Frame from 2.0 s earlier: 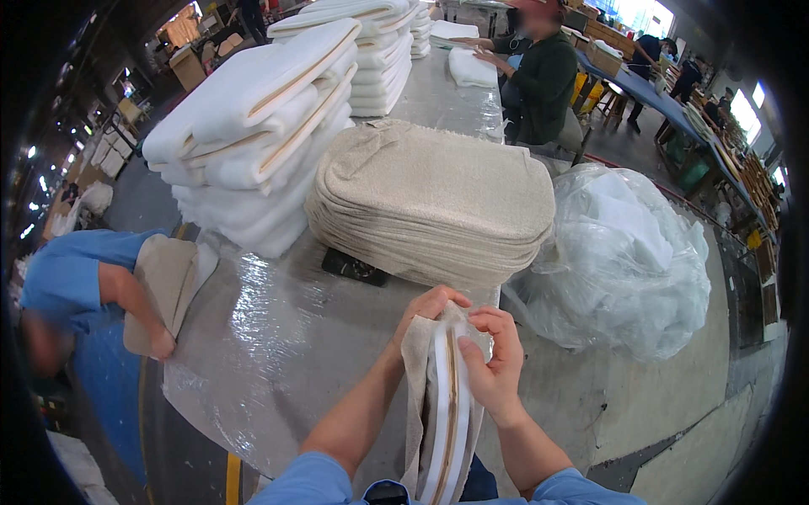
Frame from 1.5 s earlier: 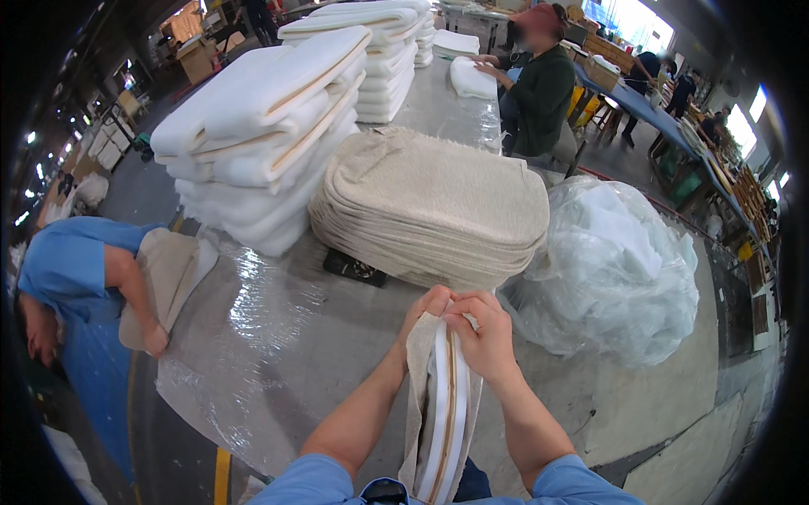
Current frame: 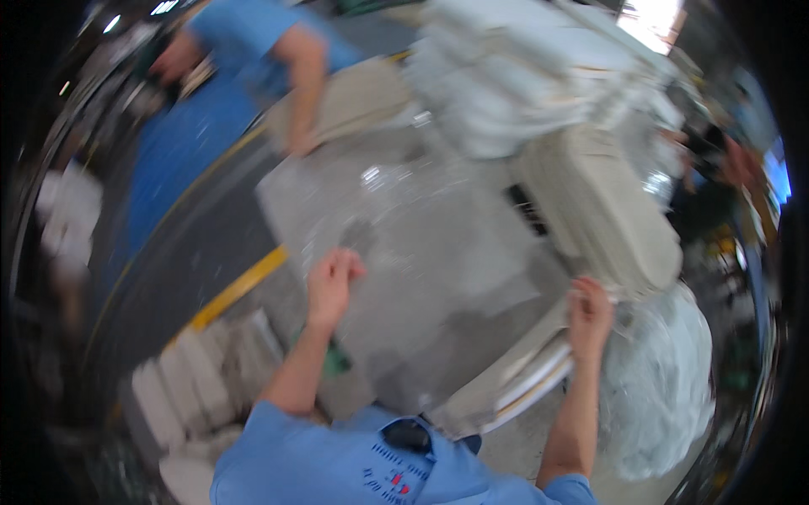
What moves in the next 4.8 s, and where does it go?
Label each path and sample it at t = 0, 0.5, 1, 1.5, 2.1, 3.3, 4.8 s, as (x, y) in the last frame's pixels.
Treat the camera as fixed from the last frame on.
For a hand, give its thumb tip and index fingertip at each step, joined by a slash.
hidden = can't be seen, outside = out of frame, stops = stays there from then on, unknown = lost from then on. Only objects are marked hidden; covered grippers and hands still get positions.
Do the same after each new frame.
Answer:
beige cushion cover with white padded insert: (512, 376) (519, 379) (525, 367) (523, 356) (517, 328) (511, 361) (497, 348)
left hand: (345, 259)/(357, 267) (328, 337)/(324, 339) (315, 345)/(311, 335) (320, 348)/(306, 332) (447, 397)/(436, 366) (405, 359)/(420, 345) (375, 342)/(391, 324)
right hand: (569, 293)/(573, 281) (587, 292)/(586, 289) (573, 290)/(573, 289) (566, 277)/(564, 278) (615, 253)/(604, 250) (615, 318)/(601, 313) (610, 338)/(590, 323)

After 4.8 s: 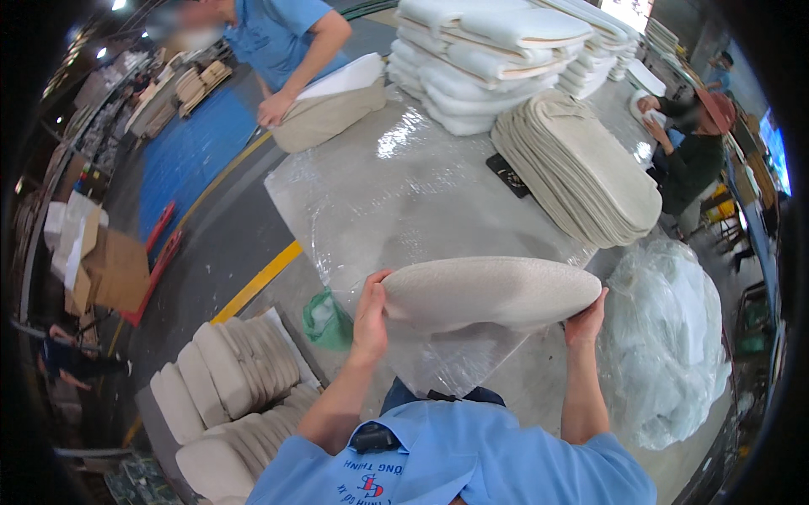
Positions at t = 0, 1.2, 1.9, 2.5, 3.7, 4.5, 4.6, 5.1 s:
beige cushion cover with white padded insert: (490, 293) (466, 367) (473, 358) (461, 323) (467, 356) (464, 347) (465, 338) (527, 333)
left hand: (376, 284)/(391, 272) (476, 320)/(464, 309) (463, 307)/(461, 298) (430, 354)/(437, 316) (386, 334)/(377, 342) (386, 305)/(382, 306) (395, 284)/(393, 280) (473, 291)/(490, 256)
right hand: (605, 287)/(584, 275) (516, 316)/(521, 312) (512, 311)/(518, 297) (496, 360)/(495, 324) (521, 346)/(527, 370) (539, 322)/(532, 335) (552, 317)/(537, 326) (609, 377)/(584, 352)

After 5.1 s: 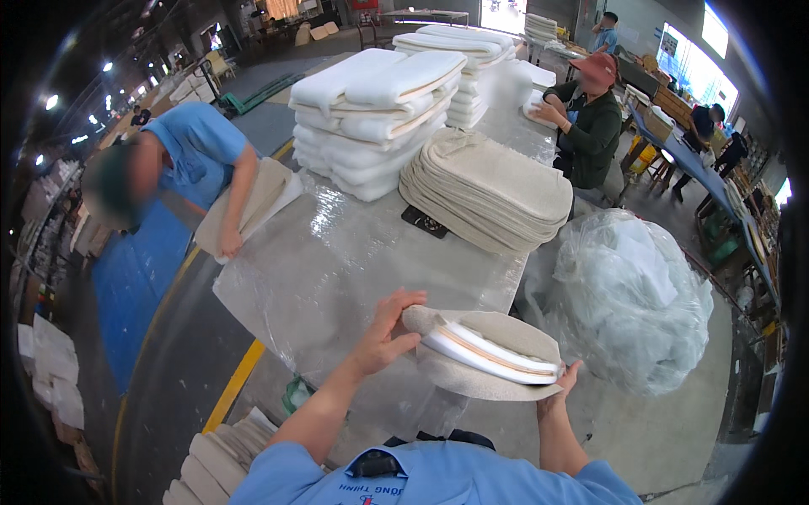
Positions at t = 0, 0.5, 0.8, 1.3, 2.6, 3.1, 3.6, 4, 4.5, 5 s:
beige cushion cover with white padded insert: (484, 353) (484, 364) (458, 337) (463, 335) (448, 344) (449, 334) (448, 331) (434, 331) (425, 341) (426, 347)
left hand: (417, 336)/(421, 302) (398, 288)/(424, 281) (388, 245)/(420, 229) (457, 212)/(480, 208) (463, 275)/(477, 254) (462, 272)/(469, 267) (453, 271)/(464, 260) (448, 250)/(457, 242) (448, 255)/(455, 260) (450, 252)/(458, 252)
right hand: (583, 357)/(550, 347) (576, 389)/(548, 377) (532, 390)/(514, 382) (464, 410)/(445, 412) (481, 273)/(484, 275) (485, 235)/(462, 249) (469, 240)/(447, 266) (450, 249)/(433, 260) (435, 261)/(427, 260) (423, 348)/(412, 343)

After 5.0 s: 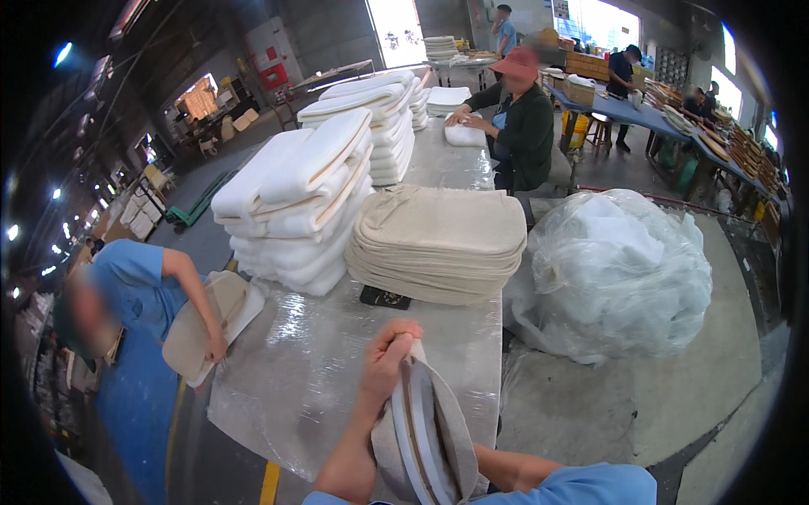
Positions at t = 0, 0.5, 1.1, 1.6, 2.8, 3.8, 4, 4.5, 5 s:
beige cushion cover with white padded insert: (425, 429) (413, 421) (422, 406) (430, 404) (440, 402) (431, 390) (433, 385) stops
left hand: (409, 337)/(418, 334) (391, 331)/(404, 323) (406, 340)/(413, 312) (430, 337)/(433, 322) (425, 338)/(429, 342) (428, 333)/(428, 325) (426, 329)/(424, 327) (431, 338)/(432, 310) (442, 328)/(445, 319)
right hand: (426, 425)/(415, 422) (440, 425)/(442, 427) (426, 336)/(428, 328) (435, 332)/(436, 331) (421, 316)/(433, 330) (432, 304)/(422, 327) (432, 299)/(422, 328) (449, 332)/(451, 325) (445, 329)/(457, 341)

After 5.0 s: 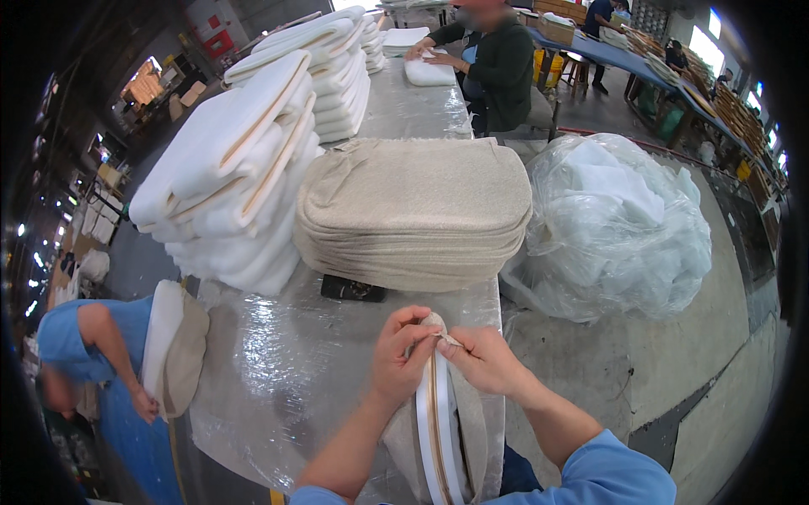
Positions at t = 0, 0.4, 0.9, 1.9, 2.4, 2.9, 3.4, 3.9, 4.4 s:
beige cushion cover with white padded insert: (436, 419) (436, 415) (428, 407) (420, 410) (429, 410) (438, 404) (430, 408) (412, 470) (369, 491)
left hand: (433, 340)/(437, 329) (426, 345)/(428, 343) (419, 354)/(417, 348) (392, 277)/(410, 273) (432, 316)/(442, 316) (419, 313)/(431, 315) (400, 308)/(417, 316) (349, 390)/(376, 404) (226, 452)/(256, 450)
right hand: (438, 346)/(455, 356) (417, 373)/(440, 369) (434, 306)/(425, 321) (428, 274)/(415, 259) (409, 301)/(397, 321) (439, 287)/(405, 325) (420, 300)/(402, 310) (403, 405)/(381, 406) (433, 467)/(420, 471)

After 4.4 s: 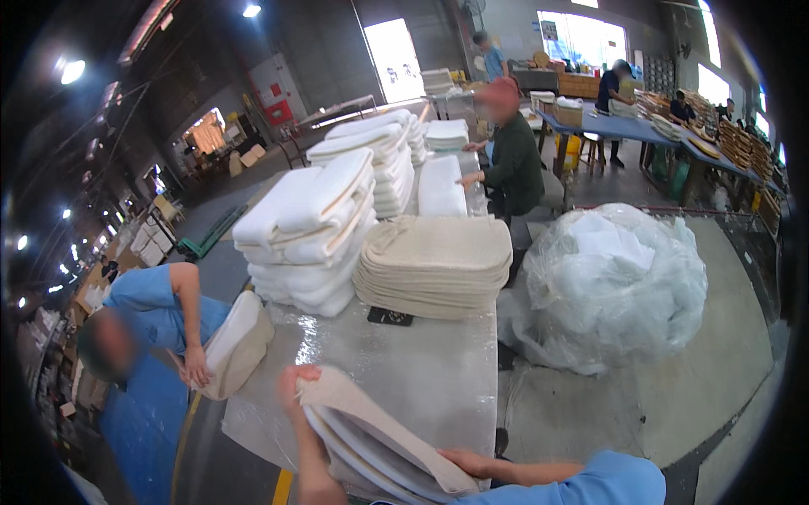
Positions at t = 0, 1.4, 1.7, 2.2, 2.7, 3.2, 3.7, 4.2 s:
beige cushion cover with white padded insert: (379, 442) (436, 416) (448, 415) (455, 404) (447, 384) (445, 386) (453, 393) (445, 370)
left hand: (288, 374)/(308, 381) (448, 482)/(423, 446) (437, 394)/(429, 378) (427, 340)/(433, 342) (431, 344)/(435, 344) (419, 345)/(422, 346) (441, 374)/(461, 383) (429, 331)/(447, 347)
right hand: (435, 453)/(424, 463) (423, 341)/(422, 333) (429, 333)/(431, 331) (442, 331)/(443, 334) (448, 343)/(445, 344) (441, 340)/(434, 338) (448, 358)/(442, 357) (442, 360)/(441, 356)

